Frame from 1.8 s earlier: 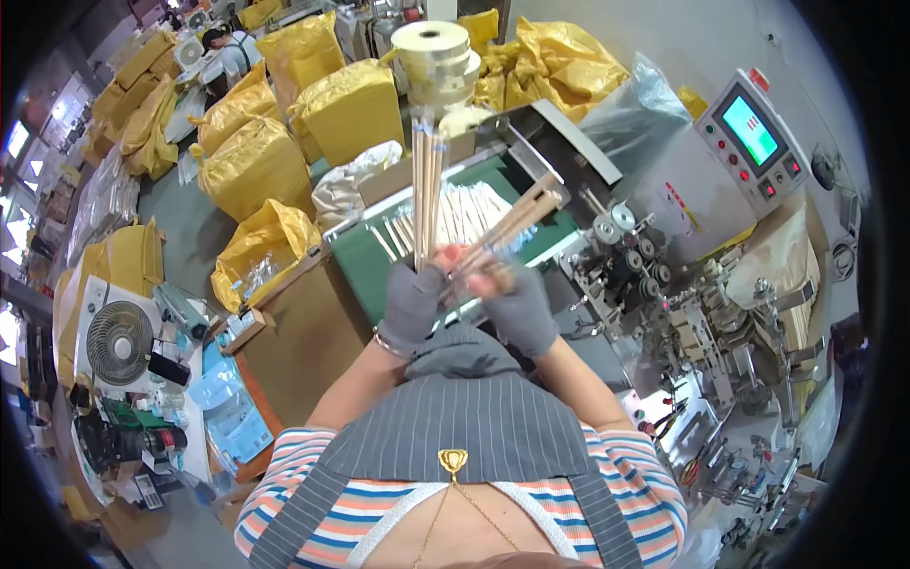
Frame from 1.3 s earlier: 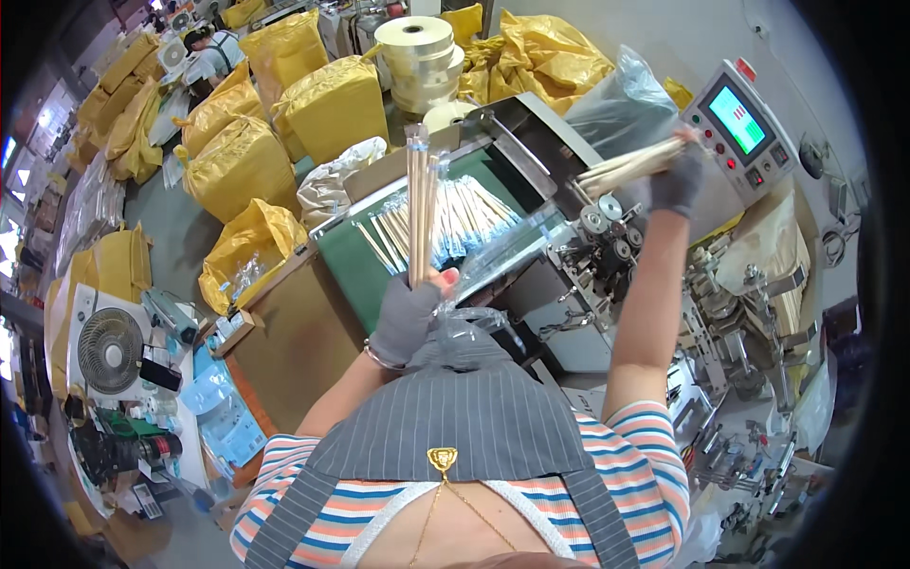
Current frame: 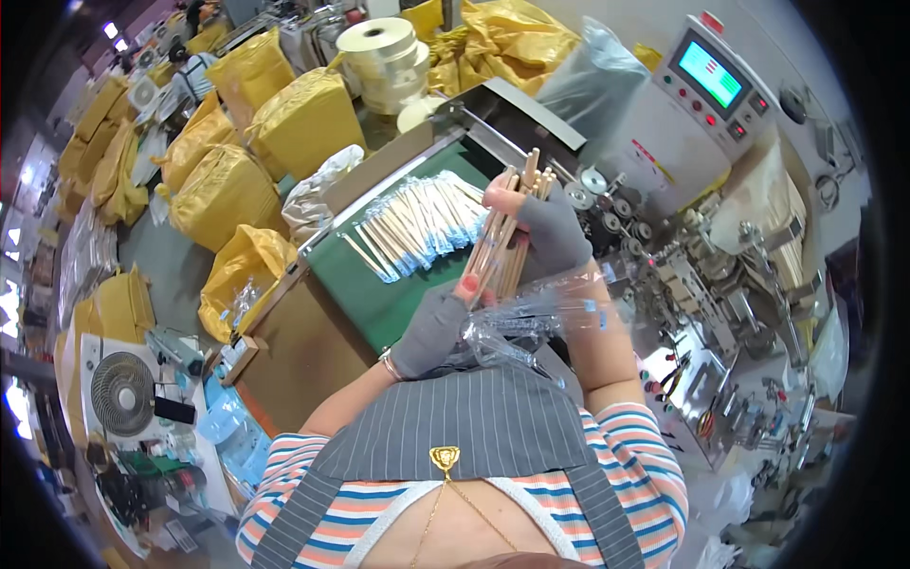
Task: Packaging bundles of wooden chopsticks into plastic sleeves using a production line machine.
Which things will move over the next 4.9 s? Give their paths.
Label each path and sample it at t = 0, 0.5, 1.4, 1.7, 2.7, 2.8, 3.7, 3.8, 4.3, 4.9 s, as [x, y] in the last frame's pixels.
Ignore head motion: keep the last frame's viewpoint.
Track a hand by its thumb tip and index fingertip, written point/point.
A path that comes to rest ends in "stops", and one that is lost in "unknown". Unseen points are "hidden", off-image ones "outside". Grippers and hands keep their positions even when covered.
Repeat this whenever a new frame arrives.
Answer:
bundle of wooden chopsticks: [503, 239] [827, 185] hidden hidden hidden hidden hidden hidden hidden hidden
bunch of clear plastic sleeves: [519, 320] [452, 303] [463, 265] [278, 252] [251, 297] hidden hidden hidden hidden hidden
bundle of wooden chopsticks: hidden hidden hidden hidden [401, 245] [396, 242] [397, 289] [430, 278] [390, 229] [388, 218]
left hand: [471, 277]/[489, 302] [421, 289]/[414, 315] [405, 275]/[415, 302] [255, 271]/[276, 281] [236, 271]/[236, 278] [245, 278]/[246, 284] [408, 283]/[423, 288] [437, 326]/[449, 321] [402, 264]/[420, 275] [413, 265]/[415, 283]

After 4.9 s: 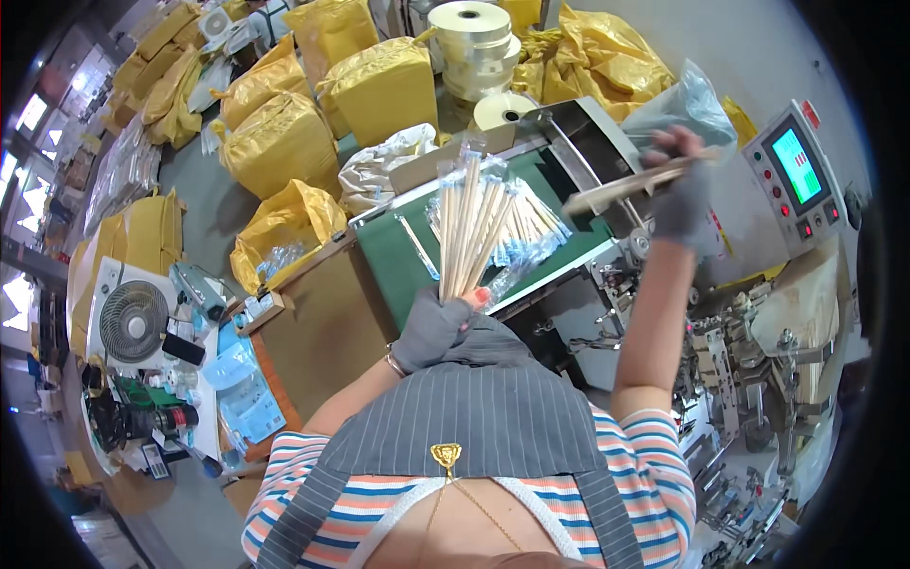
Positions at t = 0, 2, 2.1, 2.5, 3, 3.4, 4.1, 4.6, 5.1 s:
bundle of wooden chopsticks: [466, 235] [448, 243] [462, 243] [499, 255] [485, 254] [544, 264] hidden [837, 312] hidden
bunch of clear plastic sleeves: [519, 270] [517, 310] [511, 311] [524, 345] [496, 378] [535, 383] [499, 291] [495, 278] [524, 287]
left hand: [481, 291]/[475, 306] [476, 288]/[479, 293] [479, 288]/[485, 293] [488, 296]/[500, 305] [441, 274]/[490, 295] [511, 301]/[514, 345] [501, 280]/[481, 290] [486, 277]/[481, 281] [511, 252]/[500, 283]
right hand: [695, 134]/[670, 123] [612, 191]/[605, 174] [555, 205]/[556, 193] [530, 206]/[513, 197] [462, 314]/[457, 310] [540, 228]/[529, 235] unknown

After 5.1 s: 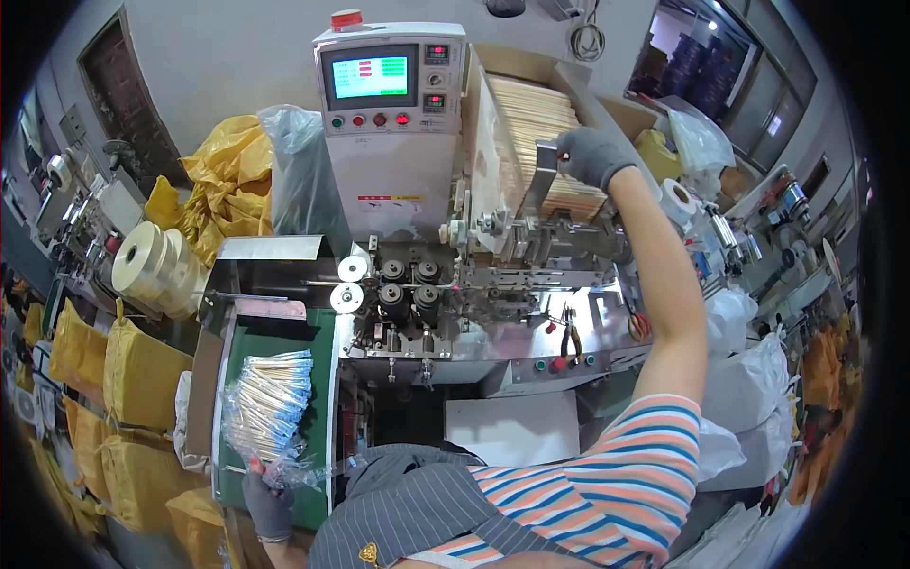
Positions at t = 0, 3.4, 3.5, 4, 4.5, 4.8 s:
bunch of clear plastic sleeves: [282, 464] [216, 548] [221, 543] hidden hidden hidden
bundle of wooden chopsticks: hidden hidden hidden [271, 416] [250, 480] [307, 504]
left hand: [246, 459]/[267, 479] [220, 554]/[210, 554] [225, 550]/[216, 549] [271, 563]/[269, 560] [243, 510]/[251, 497] [347, 540]/[348, 522]
right hand: [561, 163]/[559, 158] [324, 476]/[324, 468] [315, 470]/[316, 462] [285, 441]/[283, 425] [263, 500]/[269, 499] [311, 503]/[309, 492]

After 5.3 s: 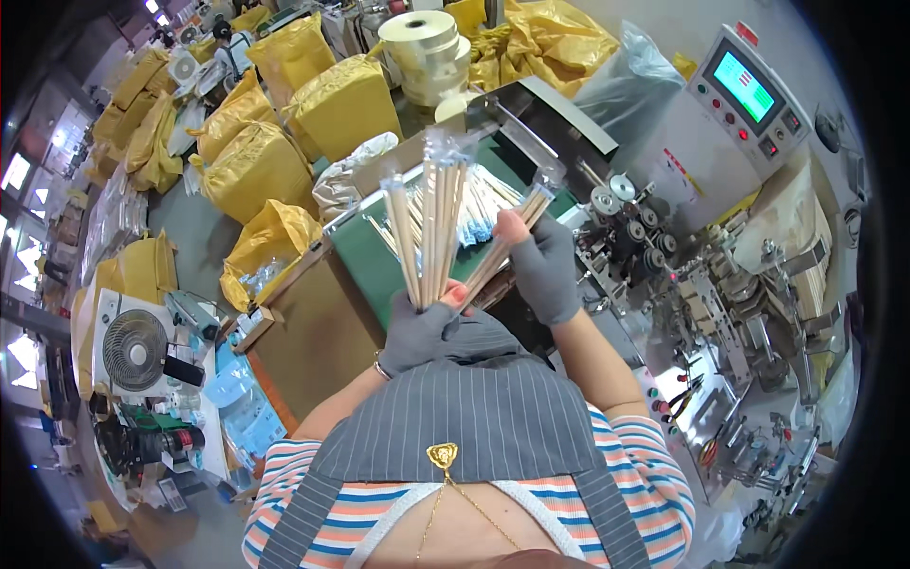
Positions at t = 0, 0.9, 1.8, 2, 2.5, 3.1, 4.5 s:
bundle of wooden chopsticks: [441, 235] [478, 201] [397, 187] [400, 184] [410, 210] [446, 195] [457, 200]
bunch of clear plastic sleeves: hidden [533, 245] [508, 267] [500, 246] [467, 279] [505, 270] [505, 278]
left hand: [461, 291]/[462, 289] [481, 269]/[485, 274] [435, 243]/[441, 255] [431, 240]/[442, 256] [406, 236]/[441, 240] [448, 256]/[460, 262] [449, 258]/[454, 275]
right hand: [508, 217]/[498, 235] [516, 162]/[519, 151] [609, 107]/[589, 117] [654, 100]/[637, 93] [445, 172]/[445, 175] [475, 151]/[468, 159] [457, 143]/[454, 137]

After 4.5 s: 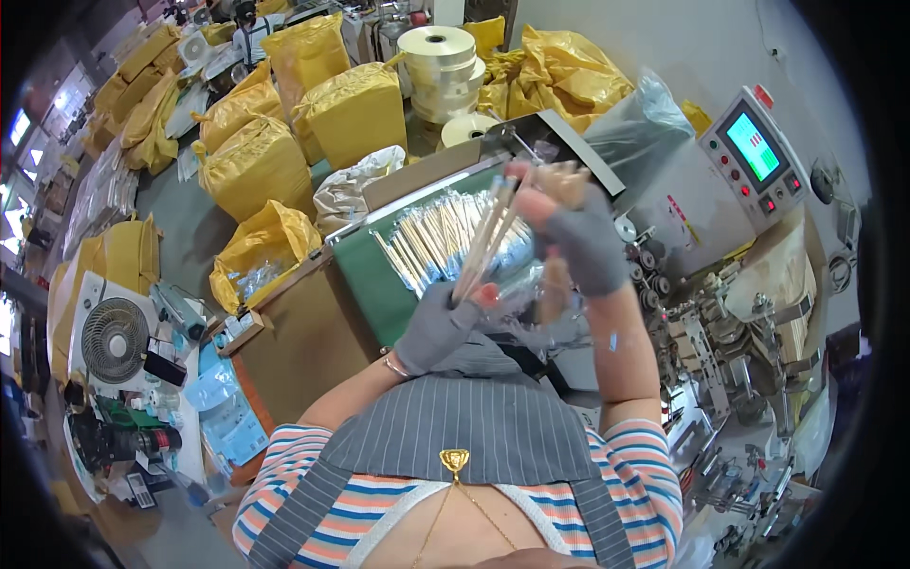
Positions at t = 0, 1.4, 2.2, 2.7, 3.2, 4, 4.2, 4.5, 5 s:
bundle of wooden chopsticks: [505, 239] [859, 279] hidden hidden hidden hidden hidden hidden hidden
bunch of clear plastic sleeves: [533, 316] [432, 273] [357, 244] [229, 214] [263, 281] hidden hidden hidden hidden
bundle of wooden chopsticks: hidden hidden hidden hidden hidden [441, 273] [450, 309] [495, 311] [417, 223]
left hand: [483, 292]/[480, 307] [410, 263]/[399, 274] [349, 269]/[345, 256] [233, 222]/[229, 232] [257, 274]/[250, 272] [368, 280]/[372, 279] [462, 299]/[471, 305] [484, 361]/[488, 353] [428, 269]/[451, 276]

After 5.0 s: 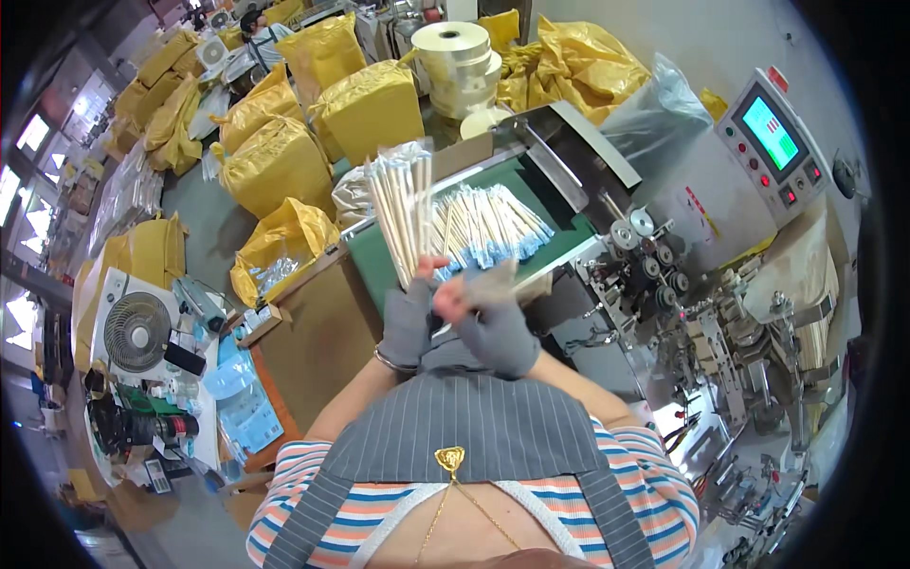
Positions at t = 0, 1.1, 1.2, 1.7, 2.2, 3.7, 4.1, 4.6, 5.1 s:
bundle of wooden chopsticks: [405, 216] [483, 220] [474, 211] [450, 219] [442, 231] [431, 239] [479, 254] [461, 236] [566, 265]
bunch of clear plastic sleeves: hidden [555, 288] [569, 252] [525, 272] [510, 308] [493, 326] [506, 345] [496, 348] [541, 377]
left hand: [420, 262]/[445, 269] [477, 265]/[486, 273] [475, 254]/[487, 259] [457, 275]/[465, 280] [441, 259]/[466, 268] [447, 293]/[452, 304] [466, 306]/[473, 319] [427, 262]/[464, 259] [530, 285]/[537, 331]
right hand: [447, 305]/[453, 305] [538, 217]/[535, 225] [500, 249]/[496, 256] [689, 150]/[669, 142] [489, 217]/[492, 221] [619, 164]/[615, 170] [470, 205]/[466, 212] [454, 283]/[456, 273] [572, 218]/[567, 226]

